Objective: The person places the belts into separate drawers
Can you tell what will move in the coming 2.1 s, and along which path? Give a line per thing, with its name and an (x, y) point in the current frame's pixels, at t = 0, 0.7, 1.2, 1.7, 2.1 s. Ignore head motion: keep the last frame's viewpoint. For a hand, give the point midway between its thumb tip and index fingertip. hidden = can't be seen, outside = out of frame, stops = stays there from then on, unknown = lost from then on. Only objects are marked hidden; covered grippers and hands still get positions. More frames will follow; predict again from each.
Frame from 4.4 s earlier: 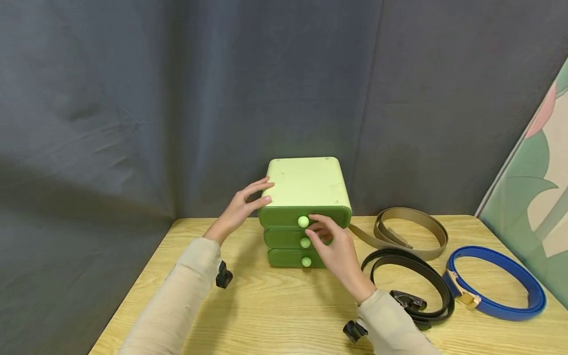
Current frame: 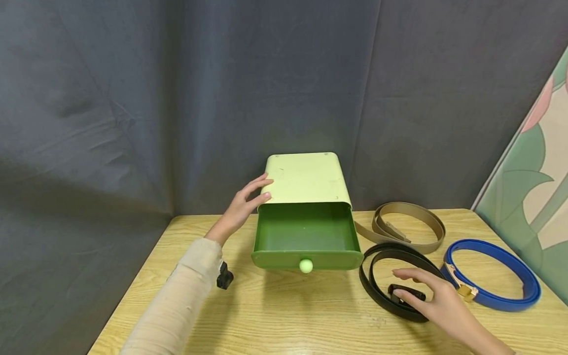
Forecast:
right hand: (399, 282) (401, 300) (402, 303) (409, 293) (417, 283)

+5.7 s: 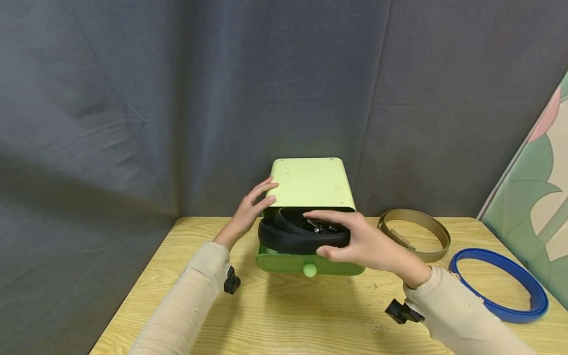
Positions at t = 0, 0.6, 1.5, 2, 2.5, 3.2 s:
right hand: (316, 233) (312, 235) (318, 239) (321, 248) (325, 243) (362, 239)

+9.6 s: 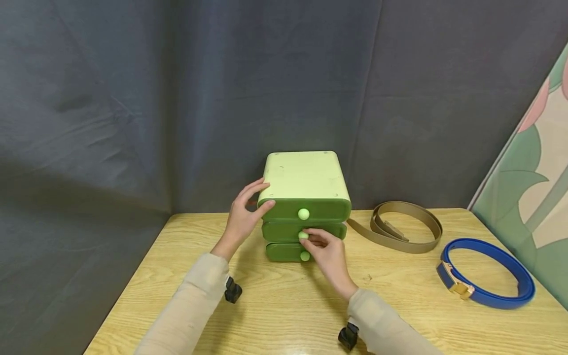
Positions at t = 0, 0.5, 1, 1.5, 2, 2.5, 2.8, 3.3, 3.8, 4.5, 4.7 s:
green drawer with round knob: (303, 232) (304, 237) (306, 248) (308, 262) (309, 272) stops
right hand: (308, 235) (308, 242) (309, 259) (312, 277) (314, 290) (313, 295) (315, 297) (342, 300) (385, 301) (442, 277) (453, 271)

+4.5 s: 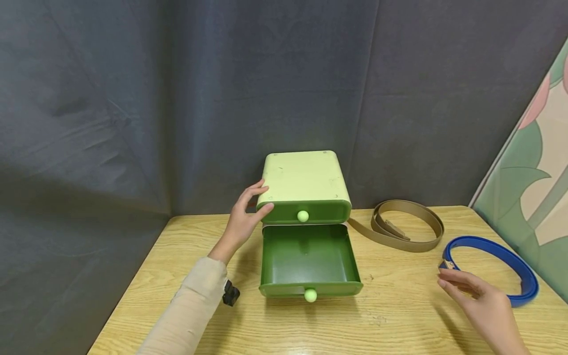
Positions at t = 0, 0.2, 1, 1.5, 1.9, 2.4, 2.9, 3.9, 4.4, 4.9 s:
blue belt with gold buckle: (491, 270) (491, 270) (491, 270) (486, 269) (482, 268) (476, 263) (456, 262) (401, 256) (370, 251) (331, 251)
right hand: (445, 276) (455, 270) (460, 263) (457, 275) (457, 276) (462, 268) (458, 268) (413, 275) (387, 280) (348, 279)

